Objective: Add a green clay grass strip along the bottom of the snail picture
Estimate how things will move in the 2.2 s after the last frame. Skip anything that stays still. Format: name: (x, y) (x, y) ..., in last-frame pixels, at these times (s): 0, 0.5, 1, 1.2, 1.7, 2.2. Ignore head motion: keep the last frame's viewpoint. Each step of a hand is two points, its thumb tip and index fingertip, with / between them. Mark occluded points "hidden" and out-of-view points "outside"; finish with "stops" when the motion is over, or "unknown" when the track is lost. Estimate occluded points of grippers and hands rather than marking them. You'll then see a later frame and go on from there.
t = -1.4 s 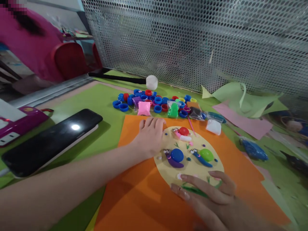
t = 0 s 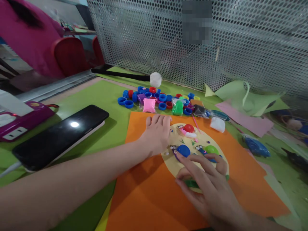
green clay strip: (193, 184) (186, 185) (201, 187) (200, 187) (198, 189) (203, 187)
right hand: (183, 171)/(178, 157) (200, 181)/(184, 170) (199, 192)/(181, 183) (200, 190)/(184, 178) (208, 190)/(190, 175) (206, 196)/(185, 183)

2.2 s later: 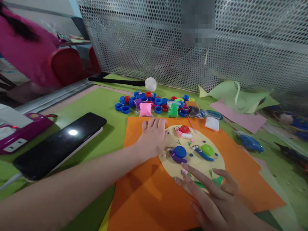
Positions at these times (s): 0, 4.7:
left hand: (167, 133)/(166, 126) (156, 179)/(164, 182)

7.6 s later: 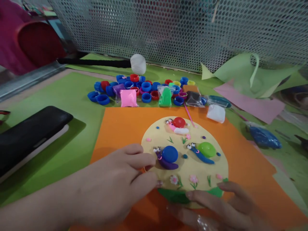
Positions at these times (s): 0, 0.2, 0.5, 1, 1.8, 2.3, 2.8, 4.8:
left hand: (137, 182)/(157, 185) (135, 187)/(153, 190) (138, 186)/(154, 188) (134, 187)/(153, 189) (138, 182)/(141, 194) (138, 181)/(152, 189) (137, 183)/(144, 192) (137, 185)/(146, 191)
right hand: (204, 213)/(173, 211) (205, 215)/(173, 218) unknown

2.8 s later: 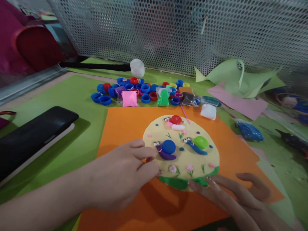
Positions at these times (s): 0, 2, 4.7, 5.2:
left hand: (141, 170)/(147, 178) (141, 172)/(149, 177) (145, 170)/(157, 173) (144, 167)/(157, 172)

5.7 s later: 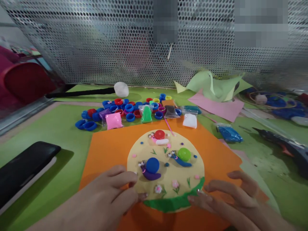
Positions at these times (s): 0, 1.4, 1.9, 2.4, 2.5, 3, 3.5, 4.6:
right hand: (226, 222)/(202, 195) (216, 220)/(191, 202) outside/(202, 201) (214, 230)/(196, 193) outside/(199, 189) outside/(205, 198) outside/(213, 200) outside/(205, 209)

